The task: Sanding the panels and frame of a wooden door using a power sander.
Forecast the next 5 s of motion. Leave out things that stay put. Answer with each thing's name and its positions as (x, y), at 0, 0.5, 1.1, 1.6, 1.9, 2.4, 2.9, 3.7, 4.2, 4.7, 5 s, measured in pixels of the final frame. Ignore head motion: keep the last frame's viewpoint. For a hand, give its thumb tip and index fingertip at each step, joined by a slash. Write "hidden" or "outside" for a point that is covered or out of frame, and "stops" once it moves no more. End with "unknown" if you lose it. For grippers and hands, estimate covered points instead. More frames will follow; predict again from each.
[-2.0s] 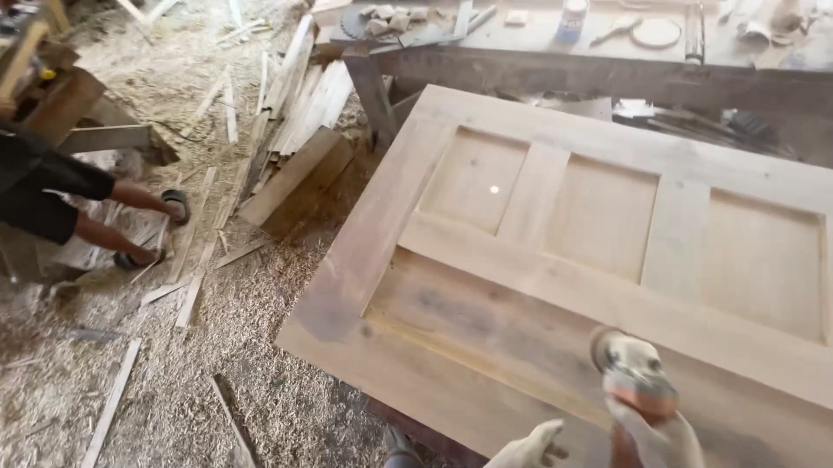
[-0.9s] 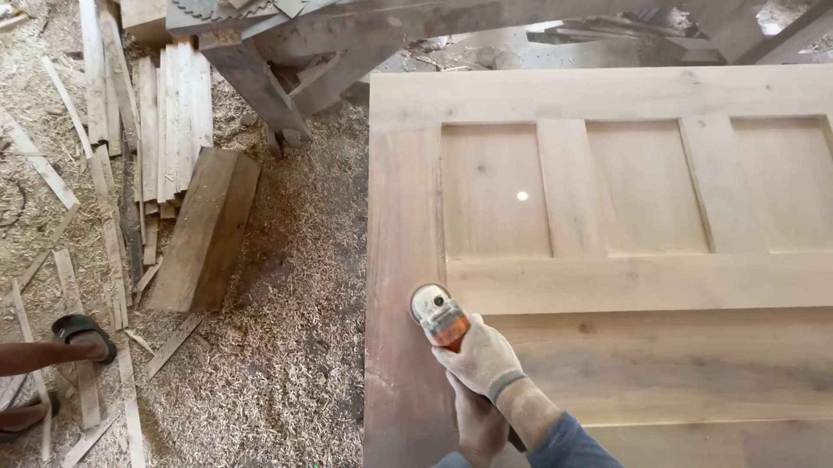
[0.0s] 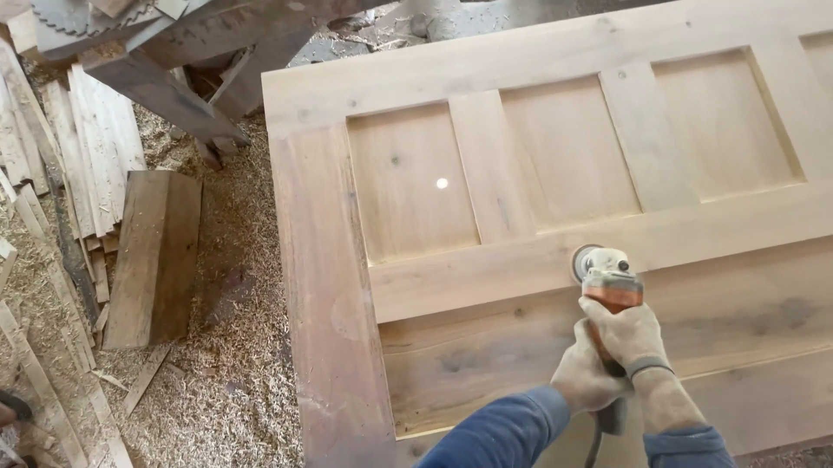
orange and white power sander: (612, 296) (472, 309) (437, 283) (555, 273) (555, 282) (406, 308) (653, 266) (787, 270) (660, 300) (524, 311) (631, 299)
left hand: (637, 383)/(592, 329) (527, 378)/(485, 337) (502, 331)/(467, 303) (604, 338)/(556, 304) (590, 372)/(551, 318) (441, 365)/(419, 331) (419, 268)/(388, 237) (411, 276)/(382, 247) (414, 269)/(383, 242) stops
right hand: (578, 307)/(604, 310) (454, 326)/(480, 313) (419, 309)/(445, 291) (532, 294)/(554, 288) (527, 291)/(552, 297) (409, 327)/(431, 304) (633, 288)/(650, 276) (757, 269)/(776, 277) (636, 311)/(651, 306) (531, 328)/(546, 310) (614, 319)/(629, 305)

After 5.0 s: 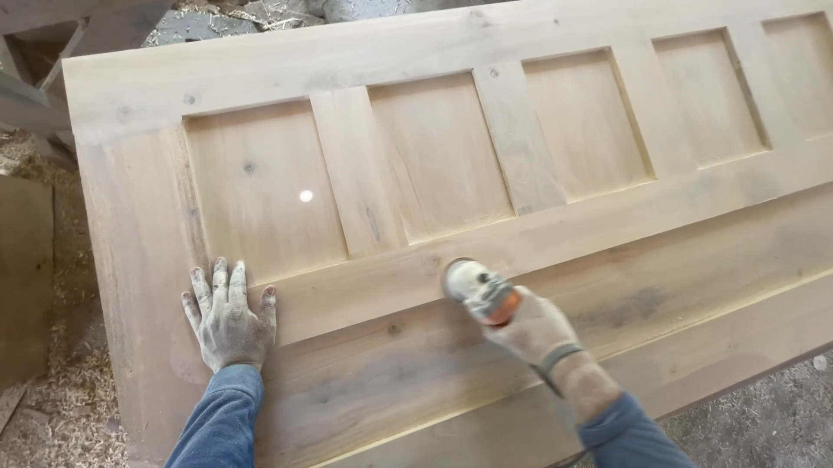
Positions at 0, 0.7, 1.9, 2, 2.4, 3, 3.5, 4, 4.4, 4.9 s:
orange and white power sander: (497, 304) (590, 282) (564, 292) (576, 292) (572, 286) (404, 296) (612, 232) (696, 212) (692, 201) (576, 234)
left hand: (272, 290)/(237, 265) (267, 291)/(237, 265) (267, 292)/(237, 267) (268, 292)/(238, 267) (271, 289)/(239, 264) (270, 286)/(235, 260) (393, 239)/(346, 216) (409, 230)/(361, 212) stops
right hand: (481, 327)/(497, 309) (568, 296)/(586, 294) (548, 310)/(567, 293) (560, 309)/(578, 293) (552, 303)/(568, 297) (417, 321)/(430, 299) (599, 252)/(610, 242) (682, 229)/(694, 223) (675, 212)/(689, 212) (582, 257)/(589, 242)

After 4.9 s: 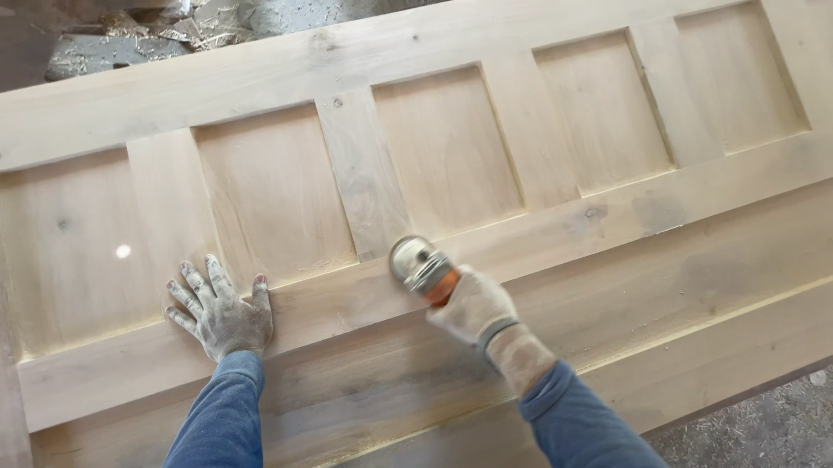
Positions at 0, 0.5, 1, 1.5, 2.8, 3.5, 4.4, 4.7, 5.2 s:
orange and white power sander: (437, 282) (553, 294) (653, 254) (501, 298) (741, 224) (645, 257) (719, 232) (726, 228) (666, 252)
left hand: (262, 278)/(206, 261) (259, 278)/(206, 261) (254, 278)/(200, 262) (248, 275)/(191, 260) (370, 255)/(317, 251) stops
right hand: (439, 310)/(454, 290) (537, 318)/(554, 296) (619, 266)/(642, 262) (483, 315)/(503, 302) (715, 238)/(730, 236) (638, 277)/(647, 265) (707, 254)/(723, 245) (704, 243)/(717, 244) (657, 270)/(662, 257)

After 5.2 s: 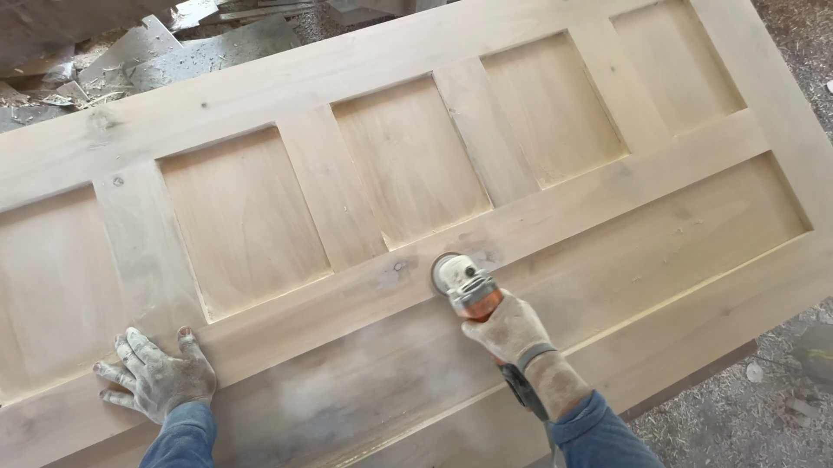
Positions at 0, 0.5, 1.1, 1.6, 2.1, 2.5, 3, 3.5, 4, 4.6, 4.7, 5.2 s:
orange and white power sander: (479, 302) (518, 283) (495, 287) (433, 302) (529, 253) (511, 245) (413, 286) (323, 346) (466, 285) (577, 243) (557, 245) (419, 287)
right hand: (465, 324)/(479, 306) (504, 313)/(521, 292) (481, 304)/(499, 294) (433, 323)/(451, 306) (513, 274)/(536, 264) (496, 264)/(518, 259) (406, 312)/(422, 295) (346, 366)/(356, 336) (461, 312)/(477, 289) (548, 257)/(575, 255) (531, 258)/(556, 256) (423, 309)/(439, 292)

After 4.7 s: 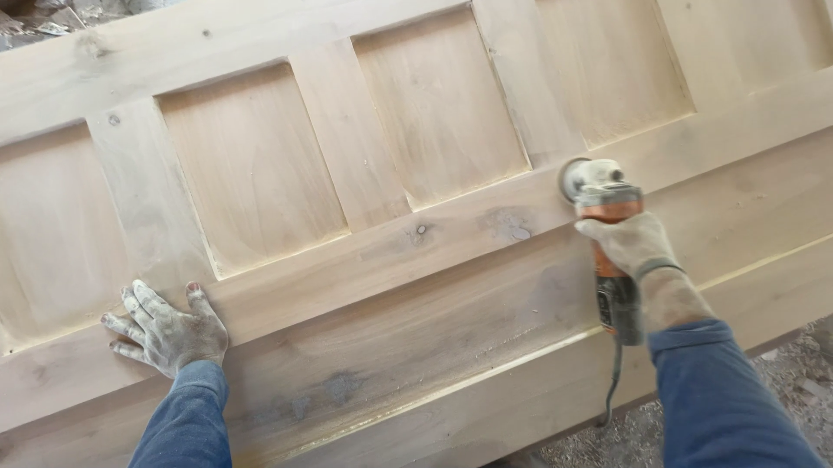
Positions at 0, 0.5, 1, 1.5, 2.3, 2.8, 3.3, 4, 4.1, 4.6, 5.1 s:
orange and white power sander: (609, 216) (453, 252) (668, 191) (725, 168) (606, 186) (614, 212) (739, 172) (813, 149) (789, 155) (802, 148) (718, 180)
left hand: (193, 287)/(131, 284) (194, 283)/(129, 282) (250, 254)/(186, 261) (368, 220)/(309, 213) (369, 226)/(309, 223) (372, 227)/(314, 219) (429, 207)/(375, 201) (480, 203)/(438, 187) stops
right hand: (577, 228)/(604, 228) (456, 276)/(474, 259) (643, 211)/(670, 197) (705, 187)/(730, 181) (591, 212)/(607, 204) (610, 236)/(622, 222) (726, 196)/(744, 186) (786, 163)/(798, 166) (774, 169)/(785, 169) (780, 158)/(794, 159) (717, 204)/(717, 196)

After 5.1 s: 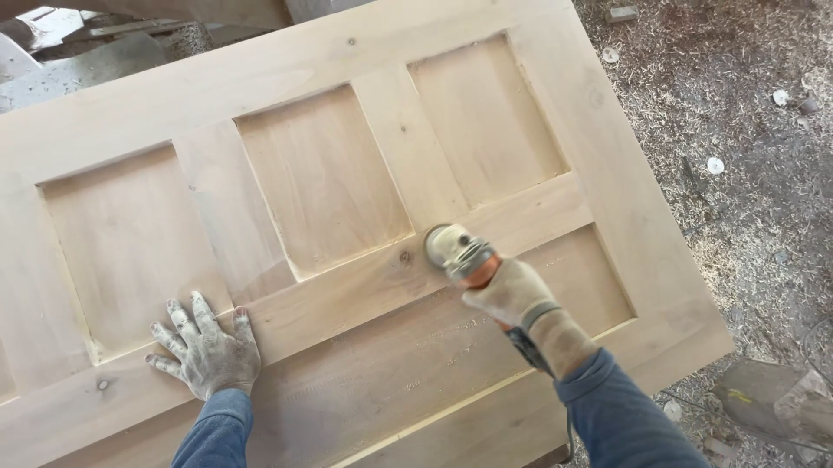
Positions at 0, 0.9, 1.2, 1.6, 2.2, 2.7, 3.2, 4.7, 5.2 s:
orange and white power sander: (476, 269) (611, 237) (568, 255) (476, 300) (592, 263) (586, 254) (503, 289) (584, 265) (553, 234)
right hand: (472, 297)/(481, 284) (585, 251)/(610, 250) (547, 271)/(569, 264) (475, 323)/(486, 307) (576, 287)/(596, 277) (566, 267)/(590, 264) (486, 315)/(503, 304) (565, 282)/(588, 274) (535, 257)/(555, 253)

